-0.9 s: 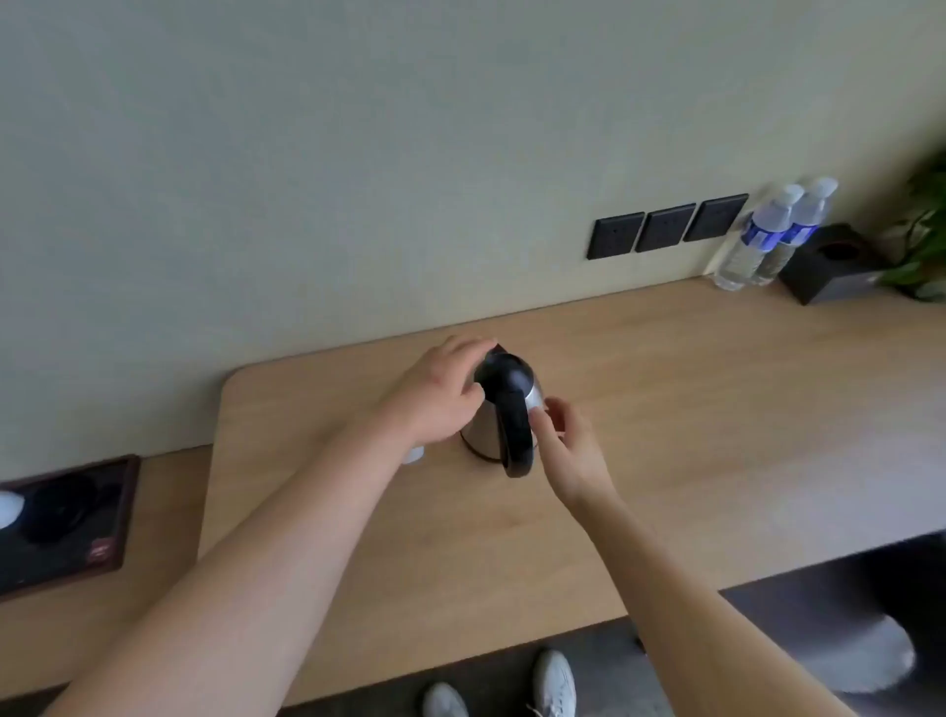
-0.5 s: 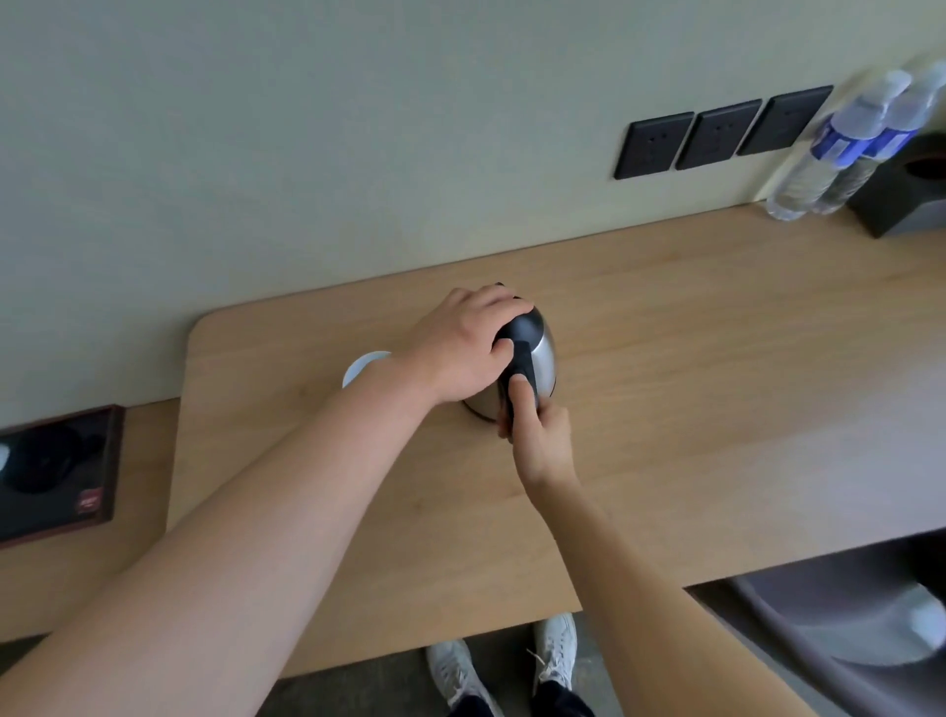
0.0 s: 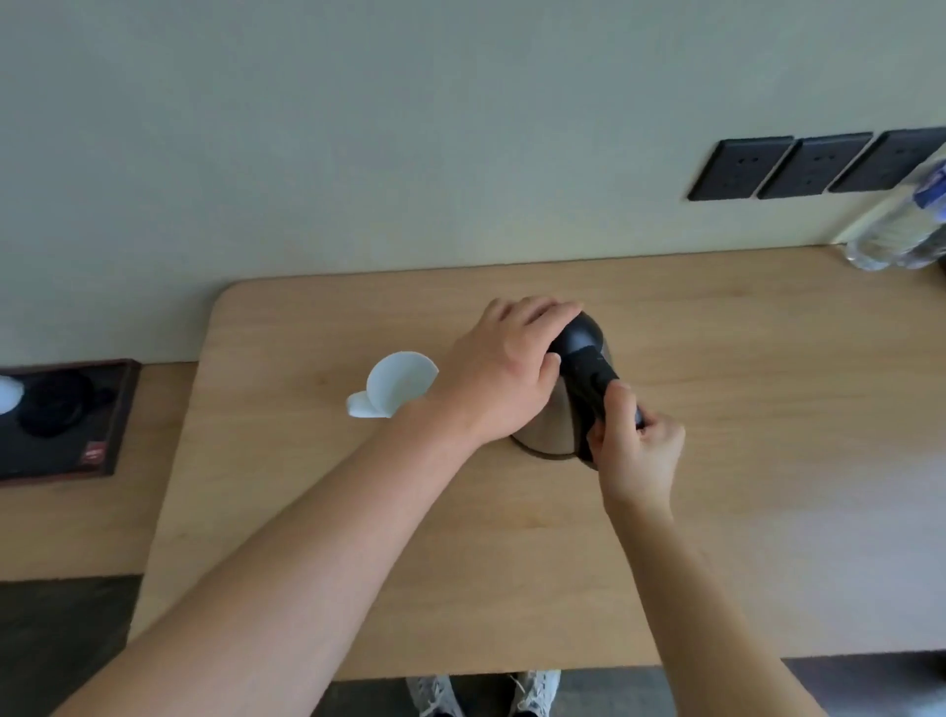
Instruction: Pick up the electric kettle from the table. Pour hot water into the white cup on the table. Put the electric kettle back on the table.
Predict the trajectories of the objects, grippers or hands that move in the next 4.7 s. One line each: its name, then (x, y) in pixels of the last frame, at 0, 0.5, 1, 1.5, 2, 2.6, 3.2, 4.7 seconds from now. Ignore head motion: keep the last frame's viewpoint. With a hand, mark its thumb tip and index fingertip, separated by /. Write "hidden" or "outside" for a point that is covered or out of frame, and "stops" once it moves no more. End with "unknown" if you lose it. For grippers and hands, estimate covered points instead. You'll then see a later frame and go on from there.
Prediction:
steel electric kettle with black handle: (569, 387) (521, 397) (495, 405) (477, 400) (484, 395) (482, 398) (487, 401) (552, 391)
left hand: (546, 355)/(572, 303) (479, 416)/(478, 331) (439, 443)/(428, 351) (433, 438)/(409, 361) (463, 447)/(419, 362) (462, 448)/(414, 361) (469, 448)/(418, 362) (536, 397)/(545, 324)
right hand: (606, 394)/(626, 447) (576, 355)/(625, 403) (515, 353)/(570, 385) (484, 345)/(545, 363) (492, 335)/(547, 354) (489, 337)/(546, 357) (487, 338)/(547, 353) (603, 402)/(606, 471)

